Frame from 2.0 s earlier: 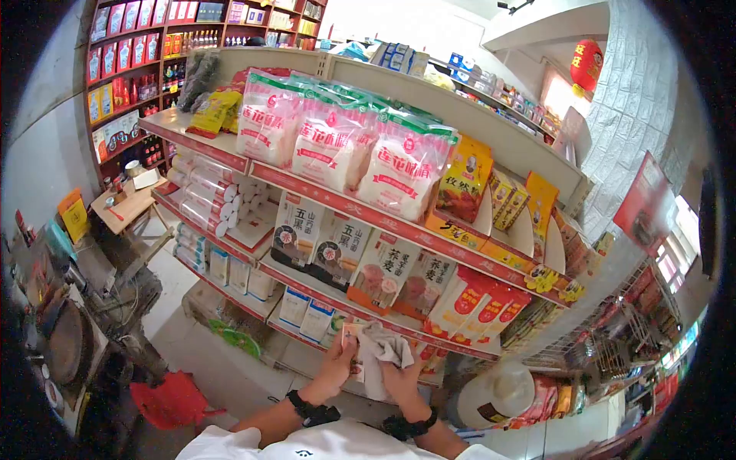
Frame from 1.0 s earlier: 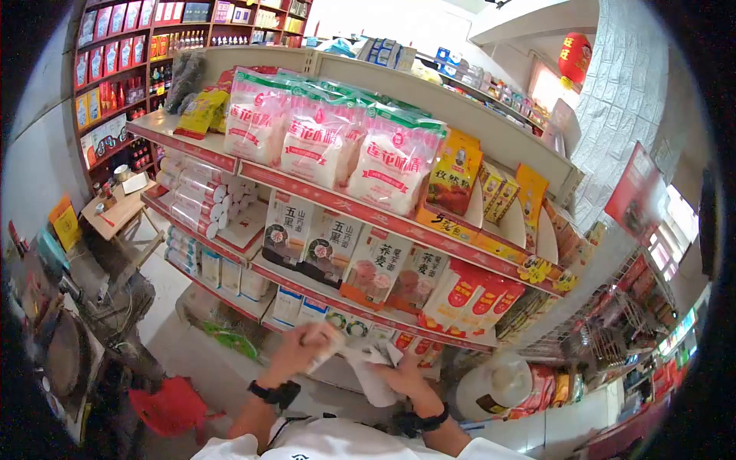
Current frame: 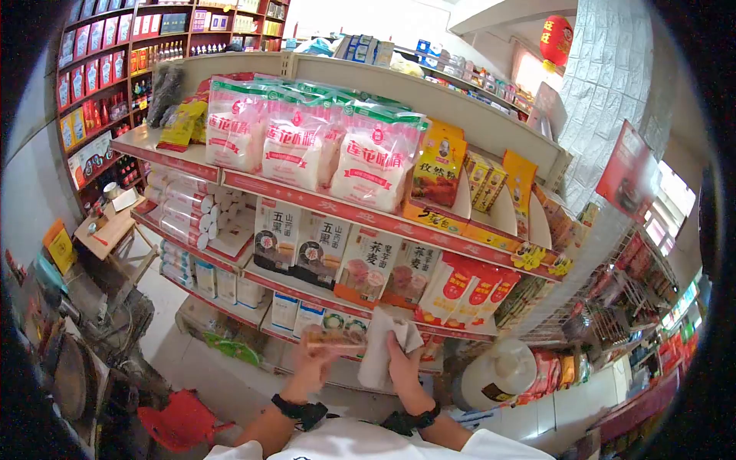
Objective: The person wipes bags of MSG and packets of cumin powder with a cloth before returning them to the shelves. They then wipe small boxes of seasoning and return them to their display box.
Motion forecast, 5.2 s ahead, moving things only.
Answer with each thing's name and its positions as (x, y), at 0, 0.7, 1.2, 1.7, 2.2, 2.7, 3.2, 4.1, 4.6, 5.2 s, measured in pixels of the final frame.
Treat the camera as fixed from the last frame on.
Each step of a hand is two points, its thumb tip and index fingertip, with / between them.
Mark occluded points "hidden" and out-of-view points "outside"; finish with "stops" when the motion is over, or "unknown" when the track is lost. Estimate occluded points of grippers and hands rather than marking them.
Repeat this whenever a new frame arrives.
white wiping cloth: (384, 345) (392, 348) (365, 361) (393, 346) (422, 373) (469, 365) (504, 365) (518, 364) (524, 363) (535, 359)
small orange seasoning box: (335, 343) (350, 355) (336, 334) (355, 351) (367, 351) (557, 261) (553, 211) (542, 221) (550, 218) (572, 214)
left hand: (326, 344)/(319, 329) (341, 354)/(333, 340) (342, 349)/(348, 348) (355, 355)/(362, 357) (373, 349)/(372, 337) (574, 252)/(576, 229) (573, 203)/(571, 191) (554, 217)/(567, 202) (568, 216)/(571, 209) (595, 212)/(599, 201)
right hand: (388, 336)/(394, 328) (398, 337)/(406, 330) (367, 360)/(374, 343) (389, 340)/(394, 330) (415, 370)/(419, 360) (469, 357)/(467, 351) (506, 355)/(502, 347) (518, 360)/(514, 350) (526, 357)/(521, 350) (536, 354)/(531, 347)

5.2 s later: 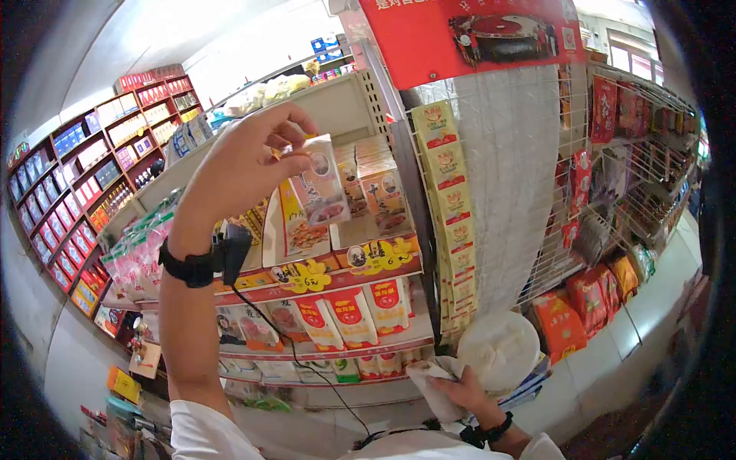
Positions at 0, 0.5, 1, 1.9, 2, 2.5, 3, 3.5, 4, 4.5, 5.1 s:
white wiping cloth: (437, 385) (442, 389) (441, 394) (430, 371) (401, 374) (312, 379) (269, 387) (252, 404) (252, 396) (260, 409) (237, 406)
small orange seasoning box: (320, 182) (387, 204) stops
small orange seasoning box: (353, 187) (351, 188) (348, 189) (382, 389) (375, 385) (320, 402) (272, 394) (241, 401) (249, 414) (239, 400) (258, 412)
left hand: (306, 165)/(310, 137) (378, 197)/(377, 177) (325, 181)/(333, 165) (358, 369)/(361, 352) (350, 364)/(352, 353) (283, 384)/(298, 379) (232, 380)/(242, 372) (215, 394)/(219, 380) (227, 413)/(231, 401) (209, 393)/(221, 391) (228, 395)/(243, 392)
right hand: (430, 381)/(435, 365) (437, 386)/(439, 371) (434, 390)/(436, 373) (429, 366)/(426, 355) (405, 370)/(401, 356) (308, 382)/(307, 370) (266, 388)/(265, 375) (241, 400)/(254, 382) (242, 389)/(255, 378) (248, 402)/(262, 391) (233, 404)/(235, 392)

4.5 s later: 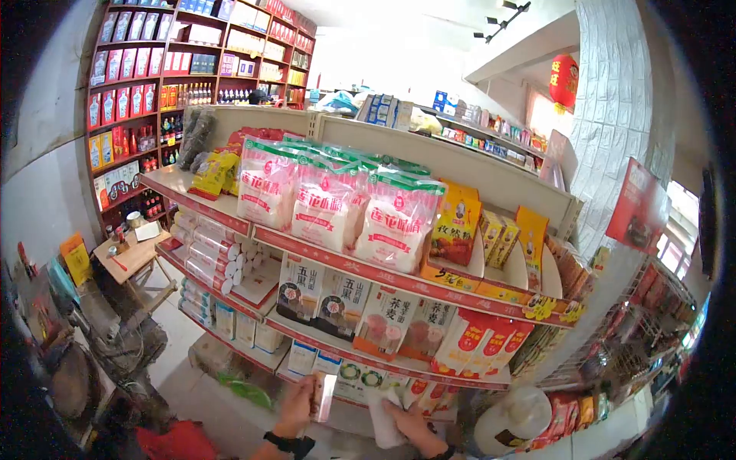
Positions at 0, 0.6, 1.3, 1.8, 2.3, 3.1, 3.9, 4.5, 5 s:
white wiping cloth: (385, 415) (367, 409) (370, 402) (373, 401) (368, 411) (371, 432) (480, 423) (477, 421) (496, 420)
small orange seasoning box: (322, 397) (343, 415) (347, 410) (351, 414) (347, 420) (357, 398) (439, 411) (597, 273) (572, 273)
left hand: (315, 384)/(325, 384) (342, 393)/(355, 392) (338, 390)/(355, 389) (343, 393)/(357, 395) (356, 402)/(366, 399) (346, 385)/(365, 384) (429, 400)/(440, 398) (602, 265)/(592, 255) (573, 269)/(579, 256)
right hand: (381, 406)/(387, 396) (365, 405)/(370, 392) (368, 397)/(375, 387) (368, 398)/(375, 385) (368, 404)/(372, 393) (379, 433)/(383, 417) (481, 421)/(477, 411) (480, 417)/(480, 405) (498, 418)/(493, 412)

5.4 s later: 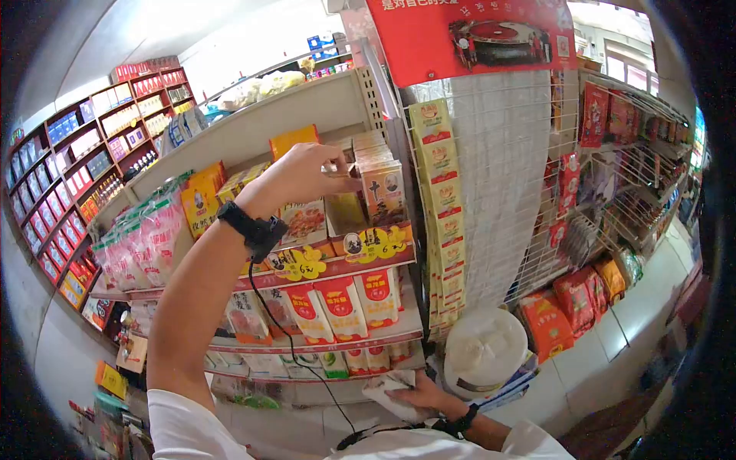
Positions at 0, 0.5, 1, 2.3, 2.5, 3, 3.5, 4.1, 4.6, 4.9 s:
white wiping cloth: (393, 394) (390, 395) (392, 393) (398, 395) (399, 394) hidden hidden hidden (276, 382) (258, 384)
small orange seasoning box: (385, 193) (385, 193) (385, 193) (378, 194) (337, 172) (343, 176) (346, 184) stops
small orange seasoning box: (344, 202) (320, 170) (342, 192) hidden hidden hidden hidden hidden hidden hidden
left hand: (340, 185)/(341, 165) (313, 143)/(307, 140) (335, 181)/(349, 150) (374, 200)/(363, 169) (330, 174)/(327, 138) (335, 164)/(343, 141) (334, 171)/(339, 145) (370, 370)/(361, 333) (298, 398)/(297, 376) (283, 385)/(283, 372)
right hand: (389, 396)/(388, 371) (384, 397)/(393, 367) (388, 394)/(390, 379) (395, 397)/(396, 379) (398, 398)/(397, 381) (401, 396)/(401, 380) (394, 399)/(393, 384) (404, 363)/(400, 352) (339, 216)/(341, 186) (345, 179)/(352, 162)

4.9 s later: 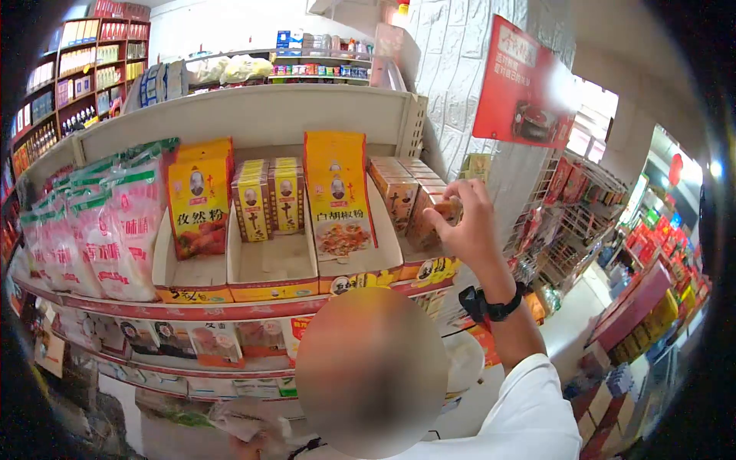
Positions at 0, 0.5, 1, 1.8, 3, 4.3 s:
white wiping cloth: (247, 419) (220, 421) (214, 426) (209, 433) (360, 443) outside
small orange seasoning box: (437, 221) (414, 212) (412, 210) (408, 219) stops
left hand: (280, 416)/(273, 401) (230, 433)/(226, 425) (224, 436)/(222, 425) (221, 447)/(214, 431) outside/(336, 446) outside
right hand: (435, 209)/(451, 196) (402, 203)/(415, 183) (400, 214)/(406, 176) (398, 261)/(402, 223) (372, 437)/(347, 434) (354, 458)/(350, 446)

